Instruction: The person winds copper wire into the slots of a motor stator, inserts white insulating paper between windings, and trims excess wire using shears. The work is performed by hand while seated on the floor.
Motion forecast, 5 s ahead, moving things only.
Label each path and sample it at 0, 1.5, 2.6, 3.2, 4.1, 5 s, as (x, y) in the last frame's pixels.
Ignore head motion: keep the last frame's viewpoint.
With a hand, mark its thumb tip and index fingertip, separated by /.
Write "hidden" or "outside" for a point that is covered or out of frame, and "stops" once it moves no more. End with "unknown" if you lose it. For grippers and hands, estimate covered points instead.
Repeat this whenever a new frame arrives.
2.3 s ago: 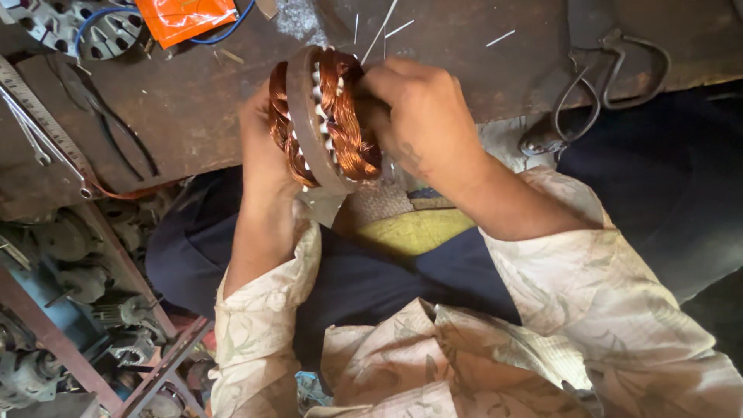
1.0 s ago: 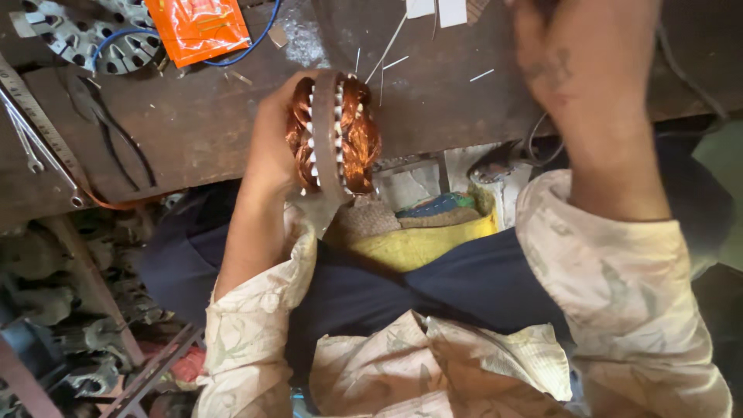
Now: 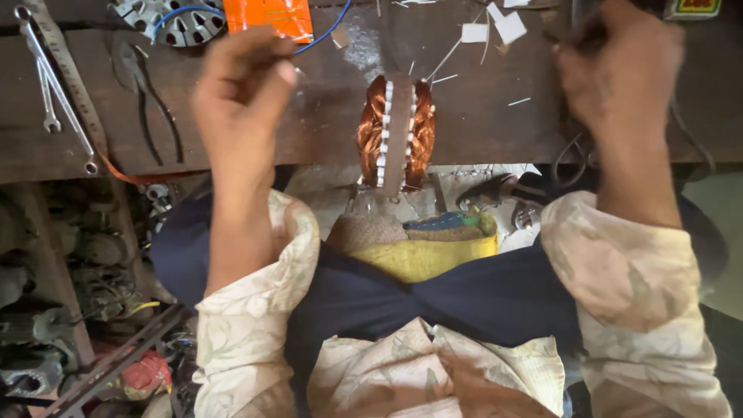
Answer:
large metal shears: (574, 137) (539, 195) (529, 195) (527, 195) (521, 200) (561, 112)
small tan insulating paper piece: hidden (535, 106) (520, 114) (528, 111) (512, 107) (388, 68)
left hand: (298, 76)/(277, 38) (525, 113)/(527, 79) (512, 118)/(529, 78) (512, 121)/(514, 92) (500, 118)/(501, 78) (391, 72)/(375, 36)
right hand: (564, 53)/(580, 36) (551, 276)/(513, 187) (498, 251)/(501, 186) (494, 248)/(502, 184) (492, 255)/(494, 190) (556, 146)/(586, 91)

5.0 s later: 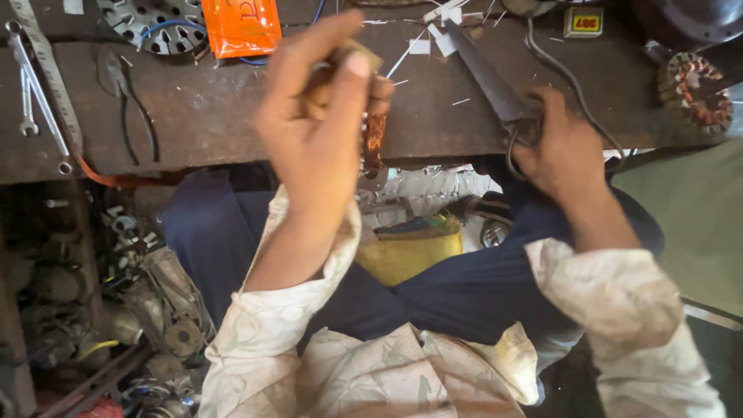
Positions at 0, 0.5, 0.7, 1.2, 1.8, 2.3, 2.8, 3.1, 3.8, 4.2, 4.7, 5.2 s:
copper-wound motor stator: (371, 137) (371, 137) (371, 137) (371, 137) (353, 104) (350, 102) (353, 100) (352, 101) (351, 95) (345, 100) (342, 108) (351, 109)
large metal shears: (513, 113) (525, 90) stops
small tan insulating paper piece: (362, 58) (412, 108) (430, 118) (443, 93) hidden hidden hidden hidden hidden hidden hidden hidden
left hand: (365, 61)/(350, 29) (399, 119)/(391, 91) (421, 123)/(413, 99) (403, 119)/(358, 45) (365, 112)/(331, 52) (363, 102)/(334, 50) (365, 98)/(340, 50) (362, 96)/(338, 51) (364, 94)/(339, 45) (337, 81)/(335, 56) (344, 98)/(341, 84) (351, 93)/(344, 57)
right hand: (510, 143)/(533, 95) (447, 148)/(467, 93) (432, 138)/(444, 103) (448, 106)/(452, 95) (388, 116)/(384, 101) (378, 118)/(380, 102) (375, 117)/(378, 100) (378, 104)/(378, 93) (370, 90)/(383, 83) (367, 93)/(377, 86) (373, 99)/(379, 92) (381, 90)/(386, 79)

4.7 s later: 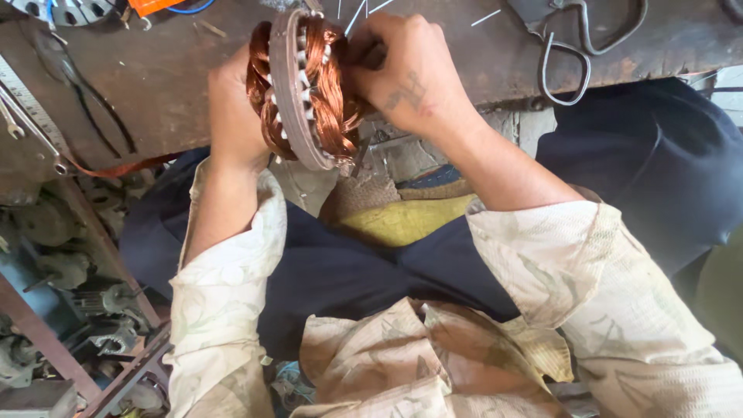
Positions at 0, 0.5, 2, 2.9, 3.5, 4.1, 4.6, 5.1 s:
copper-wound motor stator: (302, 91) (310, 93) (294, 111) (293, 103) (302, 103) (304, 99) (300, 108) (315, 96)
left hand: (308, 74)/(301, 55) (313, 66)/(291, 22) (265, 113)/(264, 103) (283, 135)/(278, 119) (289, 130)/(281, 113) (292, 116)/(284, 93) (285, 119)/(275, 97) (283, 114)/(280, 99)
right hand: (345, 67)/(355, 54) (351, 54)/(355, 36) (357, 134)/(348, 108) (359, 119)/(354, 110) (376, 131)/(365, 116) (353, 119)/(351, 92) (351, 123)/(350, 107) (374, 108)/(360, 96)

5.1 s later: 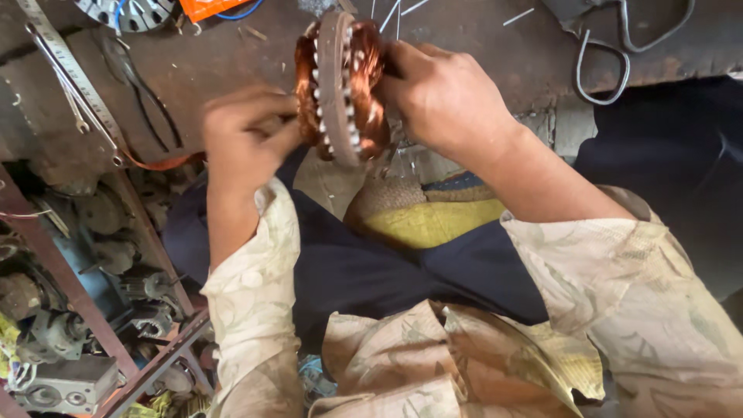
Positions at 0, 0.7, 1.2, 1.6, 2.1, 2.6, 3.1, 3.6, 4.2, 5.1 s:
copper-wound motor stator: (340, 89) (315, 101) (334, 107) (318, 119) (333, 101) (328, 95) (318, 92) (327, 99) (325, 105) (325, 113)
left hand: (307, 108)/(305, 93) (318, 134)/(308, 104) (313, 122)/(312, 95) (308, 123)/(305, 101) (328, 122)/(322, 87) (328, 120)/(322, 75) (323, 106)/(305, 64) (336, 123)/(320, 72) (330, 118)/(314, 71) (327, 120)/(308, 76)
right hand: (402, 102)/(387, 89) (382, 113)/(376, 93) (392, 145)/(387, 117) (381, 132)/(387, 120) (384, 109)/(374, 91) (390, 109)/(386, 93) (380, 112)/(369, 94) (384, 102)/(372, 77) (383, 131)/(377, 108) (395, 123)/(383, 112)

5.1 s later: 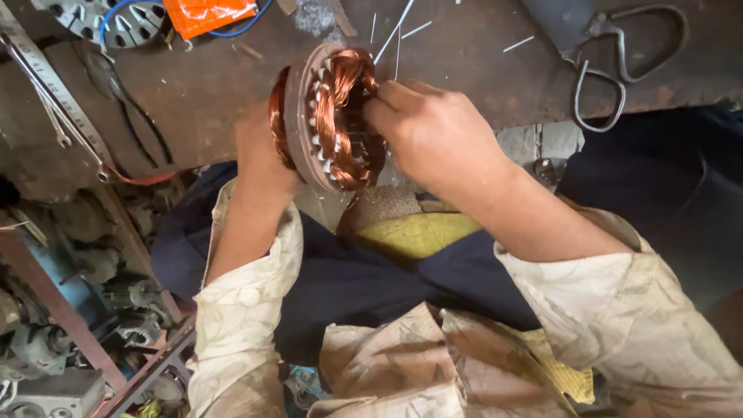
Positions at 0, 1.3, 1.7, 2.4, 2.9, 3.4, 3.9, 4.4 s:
left hand: (328, 125)/(310, 80) (345, 149)/(331, 106) (347, 157)/(329, 118) (341, 159)/(329, 120) (338, 153)/(322, 117) (356, 157)/(308, 81) (351, 162)/(313, 92) (351, 177)/(336, 129)
right hand: (398, 129)/(387, 118) (401, 131)/(398, 124) (396, 138)/(382, 120) (384, 135)/(374, 114) (406, 139)/(387, 120) (398, 132)/(378, 115) (393, 128)/(374, 109) outside

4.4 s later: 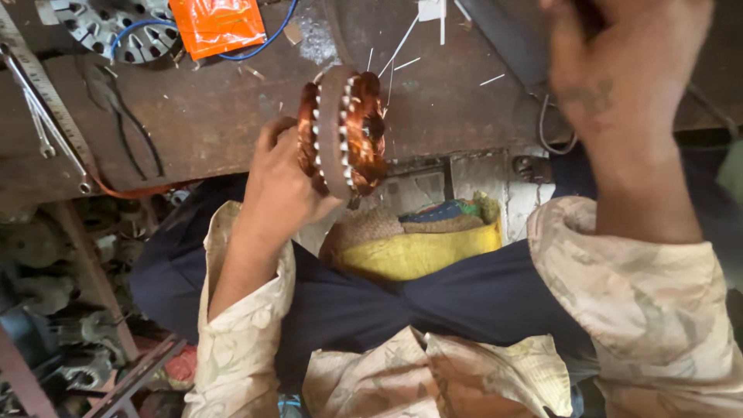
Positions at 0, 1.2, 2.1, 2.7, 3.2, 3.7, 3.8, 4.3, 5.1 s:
large metal shears: (536, 72) (536, 72) (536, 72) (549, 78) (558, 199) (536, 221) (538, 218) (536, 215) (538, 220)
small white insulating paper piece: (430, 9) (437, 44) (464, 165) (540, 146) (536, 101) (522, 99) (524, 101) (522, 100) (520, 94)
left hand: (353, 184)/(343, 138) (347, 190)/(345, 131) (437, 208)/(414, 151) (520, 138)/(520, 119) (528, 99)/(531, 83) (523, 98)/(523, 78) (522, 98)/(524, 77) (518, 100)/(522, 78) (516, 93)/(520, 61)
right hand: (533, 22)/(535, 12) (447, 55)/(445, 41) (488, 162)/(487, 143) (551, 126)/(589, 47) (554, 262)/(560, 177) (525, 283)/(520, 196) (521, 276)/(520, 192) (509, 263)/(517, 195) (530, 271)/(524, 195)

